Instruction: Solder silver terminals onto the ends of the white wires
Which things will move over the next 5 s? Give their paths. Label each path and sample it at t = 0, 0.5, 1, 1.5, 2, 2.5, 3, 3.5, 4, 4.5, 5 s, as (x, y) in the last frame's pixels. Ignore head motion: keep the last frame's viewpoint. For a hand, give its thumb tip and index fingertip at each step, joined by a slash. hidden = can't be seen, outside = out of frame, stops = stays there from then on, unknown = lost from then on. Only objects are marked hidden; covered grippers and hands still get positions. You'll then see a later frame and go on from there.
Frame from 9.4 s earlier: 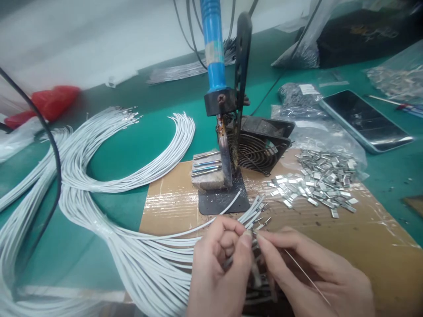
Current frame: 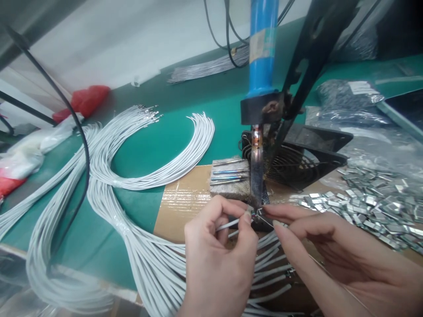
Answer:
left hand: (252, 213)/(252, 222) (253, 215)/(254, 223) (254, 217)/(253, 225) (253, 218)/(253, 227) (253, 216)/(252, 225) (253, 218)/(253, 227) (251, 215)/(252, 222) (253, 216)/(252, 224) stops

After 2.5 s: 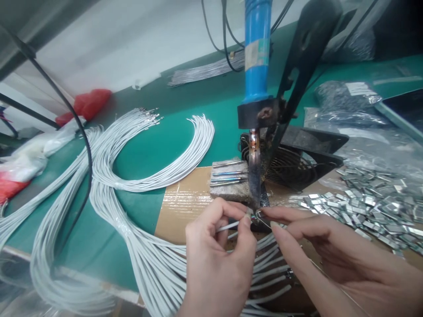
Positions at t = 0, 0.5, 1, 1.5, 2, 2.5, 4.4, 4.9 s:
white wire: hidden hidden hidden hidden hidden hidden (222, 240) (233, 268)
thin solder wire: (325, 274) (325, 274) (325, 274) (324, 273) (321, 271) (322, 273) hidden outside
left hand: (252, 219)/(252, 227) (250, 216)/(250, 223) (252, 217)/(251, 225) (254, 222)/(251, 228) (252, 218)/(251, 226) (252, 219)/(252, 227) (207, 243)/(210, 247) unknown

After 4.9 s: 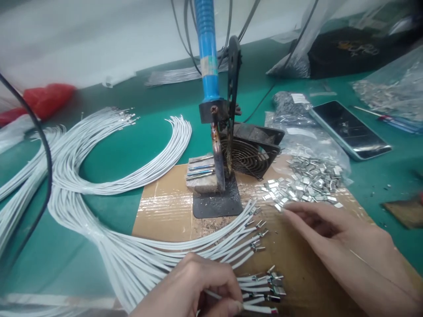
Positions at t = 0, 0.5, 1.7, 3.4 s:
white wire: (208, 250) (222, 280) (216, 265) (221, 269)
thin solder wire: (377, 273) (373, 255) (326, 257) (316, 270)
silver terminal: (280, 207) (280, 207) (265, 221) (255, 245)
right hand: (289, 212)/(289, 214) (288, 215)/(289, 214) (262, 233)/(261, 229) (259, 247)/(251, 243)

